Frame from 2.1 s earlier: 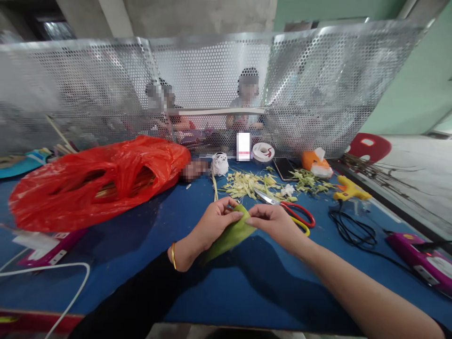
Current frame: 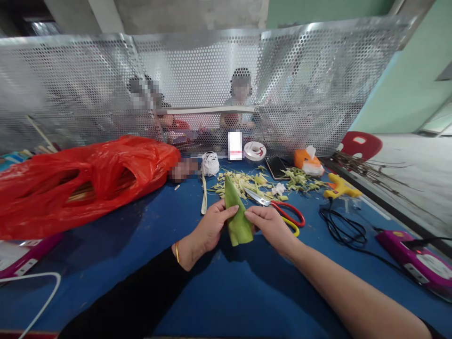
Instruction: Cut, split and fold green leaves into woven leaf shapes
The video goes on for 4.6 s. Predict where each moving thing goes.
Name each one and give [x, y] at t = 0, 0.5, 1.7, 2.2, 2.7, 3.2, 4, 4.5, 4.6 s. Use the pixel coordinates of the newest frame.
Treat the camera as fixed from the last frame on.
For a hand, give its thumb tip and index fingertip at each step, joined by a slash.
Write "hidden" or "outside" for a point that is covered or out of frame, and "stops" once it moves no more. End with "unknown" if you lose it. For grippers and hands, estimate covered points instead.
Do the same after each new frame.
broad green leaf: [237, 217] [235, 213] [233, 199] [233, 202] [234, 204] [237, 204] [241, 207] [239, 213] [239, 213]
left hand: [243, 208]/[240, 207] [242, 207]/[239, 204] [247, 218]/[245, 216] [249, 217]/[246, 218] [252, 219]/[247, 221] [250, 221]/[250, 222] [249, 224]/[253, 223] [248, 224]/[250, 221] [248, 224]/[249, 221]
right hand: [242, 212]/[246, 224] [243, 213]/[240, 223] [245, 219]/[249, 220] [243, 218]/[249, 224] [243, 221]/[249, 228] [245, 212]/[246, 225] [246, 212]/[249, 223] [244, 221]/[243, 228] [244, 222]/[244, 230]

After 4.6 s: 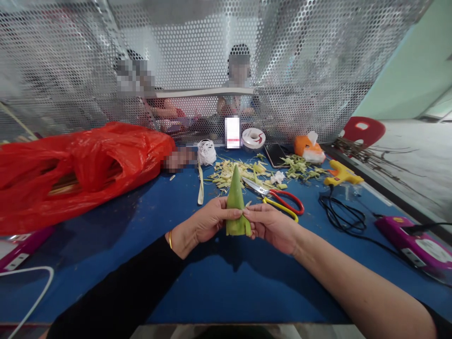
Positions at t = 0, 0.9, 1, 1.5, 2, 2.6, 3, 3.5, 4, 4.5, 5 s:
broad green leaf: [236, 202] [235, 207] [235, 207] [234, 209] [235, 213] [231, 222] [230, 222] [230, 223] [229, 223] [228, 222] [223, 216]
narrow green leaf strip: hidden hidden hidden [244, 227] [247, 230] [240, 239] [244, 239] [239, 239] [240, 239] [249, 243] [264, 228]
left hand: [245, 214]/[246, 211] [241, 206]/[244, 207] [242, 204]/[243, 204] [242, 207]/[245, 203] [243, 211]/[247, 204] [243, 206]/[245, 207] [242, 208]/[246, 206] [243, 209]/[249, 206] [243, 208]/[246, 208] [243, 208]/[246, 206] [235, 198]/[232, 202]
right hand: [241, 212]/[241, 220] [242, 206]/[242, 215] [242, 206]/[242, 215] [246, 201]/[243, 215] [244, 205]/[243, 212] [244, 202]/[242, 212] [244, 203]/[243, 213] [245, 200]/[243, 209] [239, 213]/[238, 217] [241, 215]/[246, 222] [252, 203]/[258, 211]

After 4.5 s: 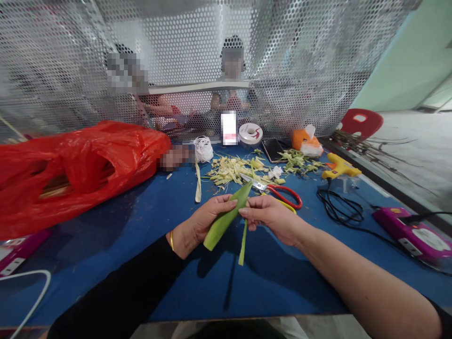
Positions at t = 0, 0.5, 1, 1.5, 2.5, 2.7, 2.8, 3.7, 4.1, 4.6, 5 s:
broad green leaf: [225, 219] [220, 213] [217, 205] [220, 206] [228, 206] [228, 204] [232, 208] [230, 203] [238, 195] [238, 193] [232, 215]
narrow green leaf strip: [244, 241] [259, 225] [274, 207] [267, 210] [286, 189] [289, 185] stops
left hand: [240, 204]/[243, 202] [232, 195]/[229, 199] [221, 186]/[224, 193] [224, 190]/[225, 193] [232, 190]/[231, 191] [235, 193]/[230, 191] [233, 193]/[228, 190] [246, 219]/[245, 206] [244, 210]/[240, 203] [234, 199]/[224, 199] [230, 189]/[226, 191]
right hand: [237, 211]/[244, 218] [248, 199]/[255, 207] [267, 181]/[269, 190] [254, 185]/[256, 189] [256, 184]/[256, 187] [230, 213]/[239, 222] [233, 211]/[243, 218] [240, 207]/[235, 202] [246, 195]/[242, 191] [250, 193]/[247, 187] [239, 207]/[235, 206]

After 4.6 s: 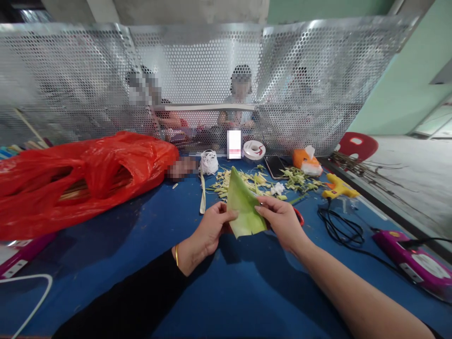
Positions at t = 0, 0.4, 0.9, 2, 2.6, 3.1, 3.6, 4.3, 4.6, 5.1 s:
broad green leaf: [244, 207] [237, 228] [245, 243] [236, 224] [227, 206] [227, 204] [223, 200] [216, 197] [219, 198] [199, 188]
red and yellow scissors: [296, 214] [296, 214] [296, 214] [296, 214] [296, 214] [296, 214] [296, 214] [263, 207] [260, 206] [251, 211]
left hand: [240, 212]/[229, 212] [237, 203]/[232, 204] [242, 211]/[239, 210] [224, 194]/[224, 191] [240, 213]/[239, 212] [240, 216]/[239, 214] [239, 212]/[236, 207] [230, 205]/[229, 202] [232, 207]/[229, 207] [218, 190]/[214, 191]
right hand: [255, 207]/[252, 202] [245, 221]/[240, 220] [242, 224]/[243, 230] [246, 225]/[246, 226] [245, 219]/[250, 222] [251, 218]/[254, 222] [252, 214]/[252, 220] [282, 219]/[273, 209] [270, 212]/[265, 195] [251, 226]/[250, 198]

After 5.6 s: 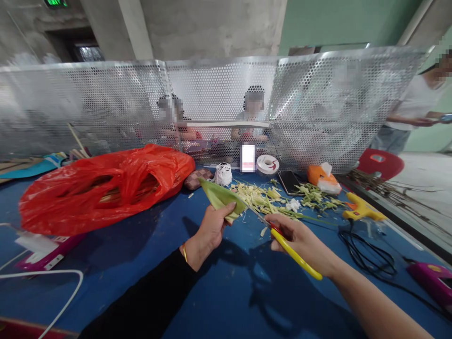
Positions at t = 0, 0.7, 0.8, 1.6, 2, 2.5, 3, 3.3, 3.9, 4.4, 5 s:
red and yellow scissors: [276, 234] [272, 236] [272, 236] [273, 237] [272, 237] [269, 238] stops
left hand: [238, 203]/[235, 202] [238, 202]/[232, 199] [237, 202]/[231, 197] [238, 202]/[230, 194] [237, 201]/[231, 195] [220, 190]/[219, 190] [226, 195]/[221, 188] [229, 198]/[225, 188] [230, 199]/[226, 186] [236, 204]/[233, 190] [240, 207]/[237, 191]
right hand: [268, 244]/[263, 223] [261, 245]/[258, 224] [261, 245]/[259, 224] [260, 246]/[254, 234] [260, 247]/[253, 238] [262, 248]/[254, 231] [262, 247]/[255, 228] [259, 250]/[255, 228] [258, 247]/[252, 235] [257, 249]/[255, 242] [258, 251]/[255, 238]

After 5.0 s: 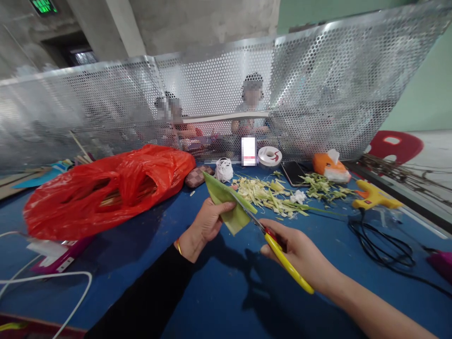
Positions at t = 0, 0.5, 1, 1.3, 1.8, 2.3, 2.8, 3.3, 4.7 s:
broad green leaf: [227, 202] [229, 203] [229, 206] [231, 207] [233, 211] [234, 212] [239, 218] [242, 221] [245, 228]
left hand: [239, 204]/[236, 187] [229, 194]/[227, 192] [232, 197]/[226, 189] [234, 198]/[227, 190] [238, 201]/[232, 190] [241, 203]/[235, 189] [245, 207]/[241, 194] [235, 197]/[230, 195] [239, 199]/[235, 199]
right hand: [260, 248]/[257, 234] [260, 244]/[259, 239] [258, 247]/[255, 232] [257, 244]/[257, 240] [257, 245]/[267, 247] [257, 245]/[268, 248] [257, 241]/[265, 249] [258, 245]/[266, 247] [258, 247]/[272, 247]

